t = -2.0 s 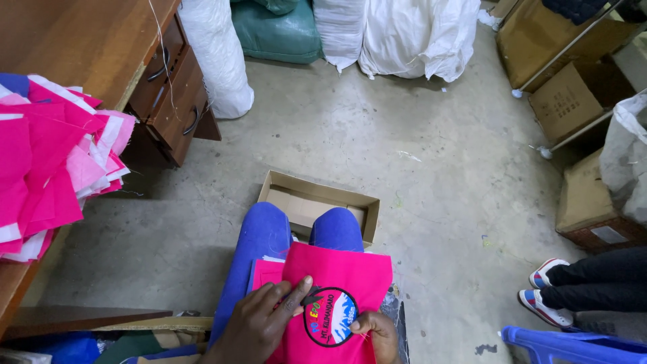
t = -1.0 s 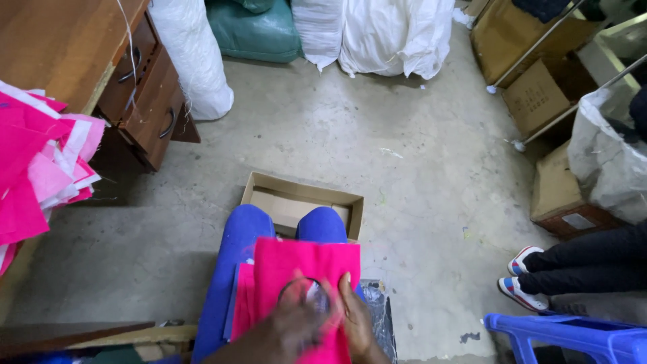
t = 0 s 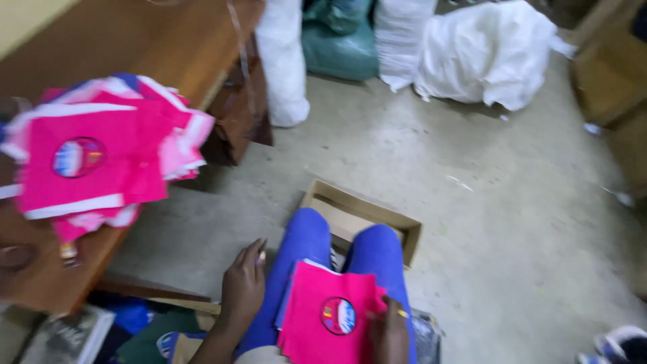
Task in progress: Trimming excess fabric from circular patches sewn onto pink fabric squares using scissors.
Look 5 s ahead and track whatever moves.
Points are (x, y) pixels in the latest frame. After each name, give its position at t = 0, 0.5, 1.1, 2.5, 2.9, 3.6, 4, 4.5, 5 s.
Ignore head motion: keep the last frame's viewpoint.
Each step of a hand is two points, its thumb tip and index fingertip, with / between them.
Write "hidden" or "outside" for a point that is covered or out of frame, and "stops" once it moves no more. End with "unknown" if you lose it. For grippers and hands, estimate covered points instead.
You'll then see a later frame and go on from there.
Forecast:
pink fabric square with round patch and white backing: (79, 160) (37, 162) (312, 294) (385, 294) (370, 307) (369, 312) (371, 312) (354, 314) (350, 296)
small black thread snips: hidden (124, 163) hidden (359, 314) (322, 273) (344, 301) (342, 303) (338, 281) (271, 269)
left hand: (260, 257)/(263, 239) (127, 171)/(120, 170) (331, 333)/(322, 330) (352, 323)/(356, 301) (318, 284)/(321, 260) (338, 313)/(343, 285) (336, 318)/(339, 286) (336, 287)/(339, 269) (280, 260)/(273, 232)
right hand: (373, 316)/(382, 296) (386, 290)/(384, 295) (362, 317)/(337, 303) (391, 298)/(387, 281) (380, 308)/(373, 290) (379, 314)/(356, 296) (384, 314)/(365, 301) (377, 314)/(375, 300) (373, 300)/(370, 279)

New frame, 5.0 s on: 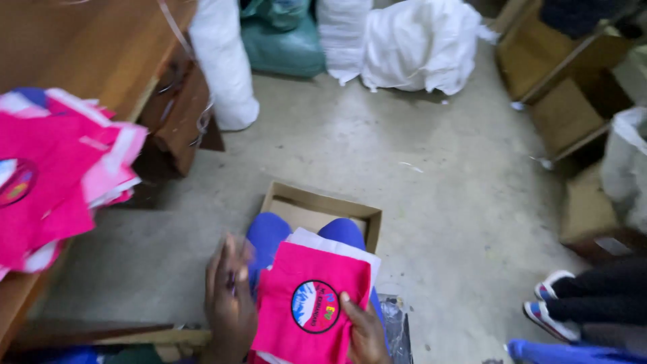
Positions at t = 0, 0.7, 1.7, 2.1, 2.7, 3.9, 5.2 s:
pink fabric square with round patch and white backing: (315, 300) (330, 295) (331, 301) stops
small black thread snips: (231, 283) (328, 306) (327, 309) (324, 312) (324, 311) (318, 310) (310, 307)
left hand: (240, 272)/(228, 244) (330, 318)/(323, 291) (325, 320)/(318, 297) (321, 316)/(321, 297) (324, 320)/(319, 294) (315, 317)/(312, 295) (306, 319)/(303, 295)
right hand: (342, 293)/(337, 272) (349, 290)/(346, 273) (353, 297)/(350, 277) (352, 298)/(349, 279) (355, 300)/(354, 279) (356, 304)/(350, 280) (356, 298)/(336, 282)

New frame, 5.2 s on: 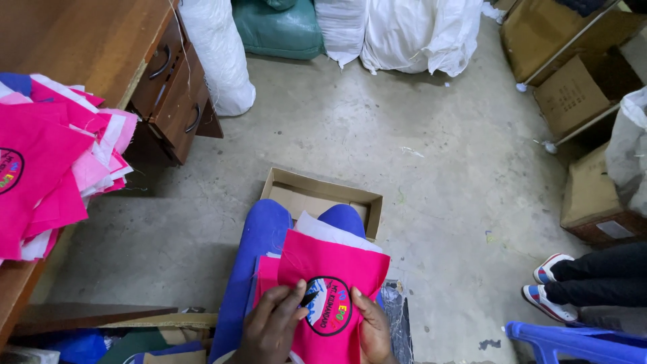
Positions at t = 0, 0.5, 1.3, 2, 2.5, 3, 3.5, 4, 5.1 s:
pink fabric square with round patch and white backing: (330, 295) (328, 298) (323, 301) (337, 282) (338, 285) (338, 286) (337, 287) (338, 284) (330, 296)
small black thread snips: (307, 298) (307, 303) (304, 299) (289, 288) (307, 313) (310, 313) (307, 313) (308, 312) (299, 298)
left hand: (303, 310)/(300, 286) (311, 306)/(307, 285) (300, 291)/(308, 291) (292, 300)/(283, 273) (303, 325)/(306, 301) (304, 322)/(310, 307) (304, 324)/(305, 301) (304, 323)/(306, 299) (292, 307)/(293, 290)
right hand: (353, 289)/(334, 273) (351, 291)/(337, 273) (340, 294)/(338, 269) (364, 274)/(350, 261) (365, 275)/(346, 263) (364, 275)/(348, 263) (363, 275)/(341, 266) (365, 274)/(344, 264) (358, 284)/(332, 275)

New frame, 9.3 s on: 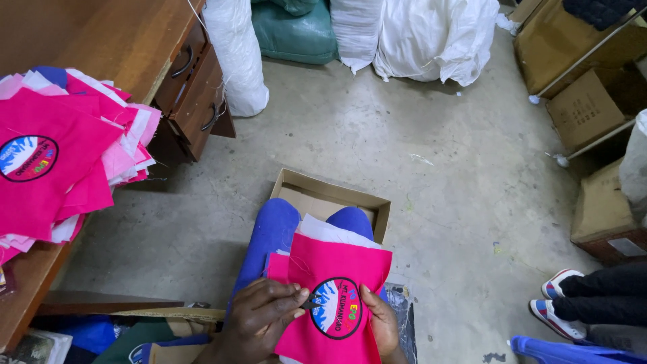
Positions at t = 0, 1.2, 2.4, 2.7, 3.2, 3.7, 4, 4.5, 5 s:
pink fabric square with round patch and white backing: (337, 300) (343, 281) (337, 283) (338, 281) stops
small black thread snips: (308, 302) (316, 295) (326, 283) (327, 281) (327, 280) (336, 287) (334, 287) (336, 286) (328, 285)
left hand: (302, 308)/(306, 290) (316, 300)/(311, 284) (326, 293)/(318, 279) (327, 292)/(321, 277) (326, 290)/(321, 277) (335, 299)/(330, 277) (335, 299)/(327, 279) (334, 296)/(329, 283) (327, 292)/(323, 278)
right hand: (363, 286)/(335, 278) (369, 294)/(378, 268) (359, 297)/(347, 270) (360, 297)/(351, 268) (358, 297)/(351, 269) (362, 292)/(352, 266) stops

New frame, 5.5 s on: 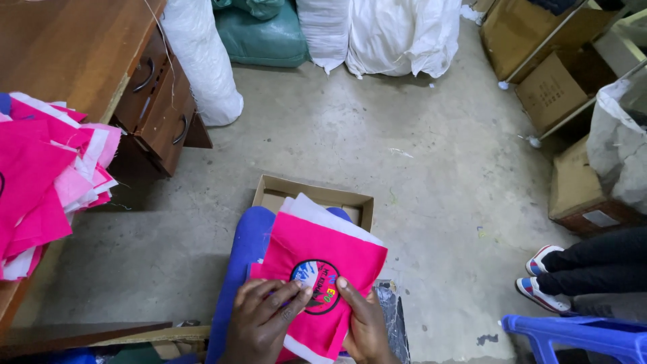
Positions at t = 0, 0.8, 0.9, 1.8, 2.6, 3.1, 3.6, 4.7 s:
pink fabric square with round patch and white backing: (319, 281) (313, 291) (313, 293) (318, 290) (306, 291) (295, 312) stops
small black thread snips: (307, 297) (306, 300) (308, 299) hidden (273, 333) (280, 321) (271, 324) (283, 324)
left hand: (295, 306)/(310, 291) (295, 303)/(300, 290) (300, 305)/(304, 289) (297, 317)/(304, 302) (262, 288)/(263, 270) (296, 317)/(312, 312) (258, 318)/(277, 291) (297, 331)/(308, 315)
right hand: (340, 278)/(333, 259) (333, 282)/(326, 268) (331, 283)/(325, 266) (354, 277)/(334, 269) (339, 272)/(322, 271) (313, 305)/(330, 271) (325, 297)/(331, 290) (313, 285)/(306, 283)

